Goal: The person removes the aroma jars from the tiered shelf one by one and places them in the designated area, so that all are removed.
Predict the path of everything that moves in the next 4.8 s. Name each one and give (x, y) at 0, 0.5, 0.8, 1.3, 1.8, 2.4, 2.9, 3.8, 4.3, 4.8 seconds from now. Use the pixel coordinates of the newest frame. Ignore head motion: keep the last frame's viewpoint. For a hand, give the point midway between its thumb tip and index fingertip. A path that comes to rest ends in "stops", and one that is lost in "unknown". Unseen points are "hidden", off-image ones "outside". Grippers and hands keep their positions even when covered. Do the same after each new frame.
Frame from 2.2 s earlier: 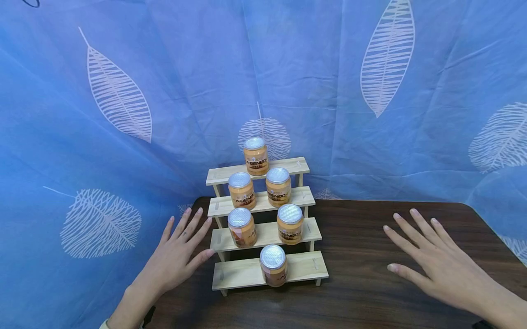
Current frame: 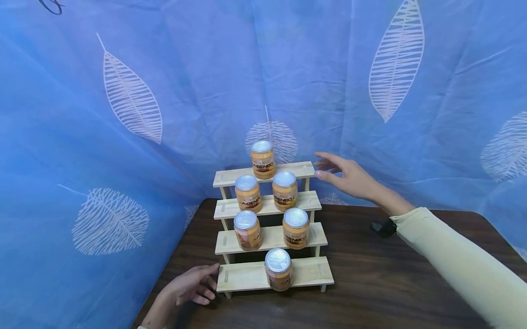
orange aroma jar with silver lid: (263, 160) (263, 160) (263, 160) (263, 159) (263, 160) (263, 161) (267, 156) (309, 157) (334, 169) (345, 190)
left hand: (225, 269) (233, 281) (233, 285) stops
right hand: (321, 163) (294, 152) (283, 150) (272, 152) (267, 151) (265, 152) (269, 146) (312, 148) (338, 163) (350, 185)

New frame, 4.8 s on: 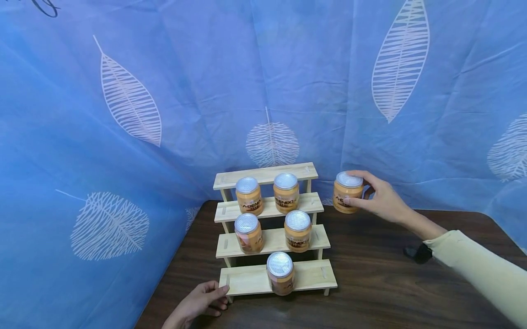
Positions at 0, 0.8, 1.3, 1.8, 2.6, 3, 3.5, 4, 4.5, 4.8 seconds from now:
orange aroma jar with silver lid: (348, 193) (348, 221) (342, 226) (342, 225) (340, 229) stops
right hand: (353, 187) (351, 215) (345, 222) (346, 222) (343, 227) (343, 226) (344, 213) (333, 179) (309, 162) (291, 159)

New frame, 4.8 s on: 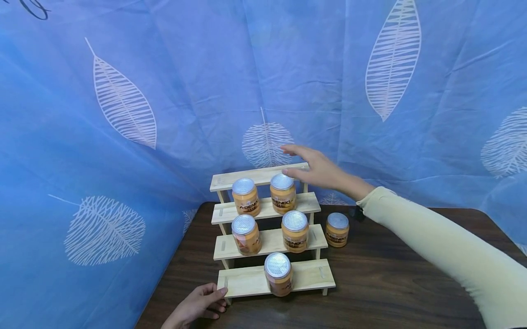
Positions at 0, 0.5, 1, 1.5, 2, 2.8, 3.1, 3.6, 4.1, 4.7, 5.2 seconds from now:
orange aroma jar with silver lid: (245, 197) (245, 197) (245, 197) (246, 199) (245, 198) (243, 195) (243, 184) (251, 166) (292, 158) (331, 164) (352, 170)
right hand: (288, 159) (258, 180) (243, 187) (244, 193) (244, 194) (240, 190) (240, 179) (250, 159) (291, 150) (331, 155) (353, 163)

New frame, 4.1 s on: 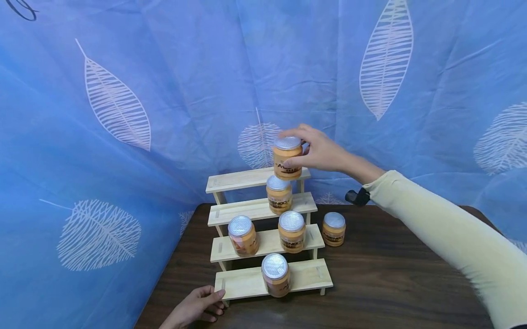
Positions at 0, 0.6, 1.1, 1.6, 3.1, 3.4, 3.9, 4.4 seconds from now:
orange aroma jar with silver lid: (287, 158) (327, 163) (348, 169) (364, 186) (364, 224) stops
right hand: (287, 150) (326, 155) (349, 163) (366, 180) (364, 219) (364, 219) stops

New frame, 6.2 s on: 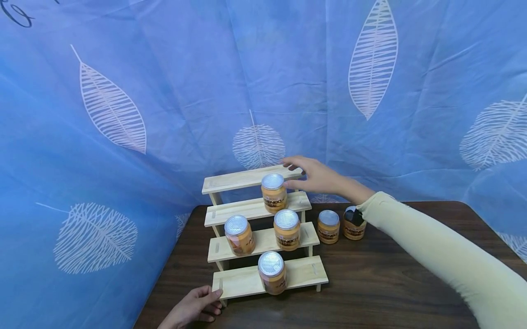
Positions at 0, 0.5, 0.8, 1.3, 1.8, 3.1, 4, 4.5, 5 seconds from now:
orange aroma jar with silver lid: (274, 193) (274, 194) (274, 195) (274, 195) (274, 194) (317, 178) (342, 224) (338, 244) (336, 248)
right hand: (287, 172) (270, 183) (271, 185) (273, 188) (275, 188) (319, 172) (345, 221) (341, 240) (340, 245)

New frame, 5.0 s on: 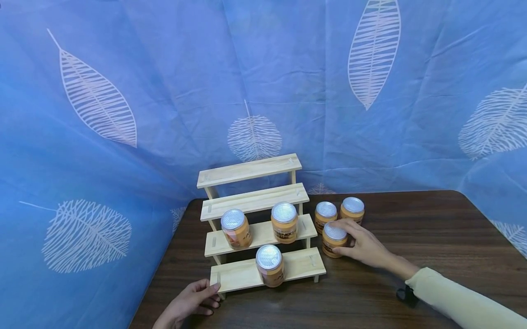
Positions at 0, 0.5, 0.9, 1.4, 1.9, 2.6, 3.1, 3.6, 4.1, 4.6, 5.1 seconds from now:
right hand: (337, 237) (337, 237) (339, 234) (339, 201) (300, 171) (241, 199) (233, 212) (233, 222) (233, 226) stops

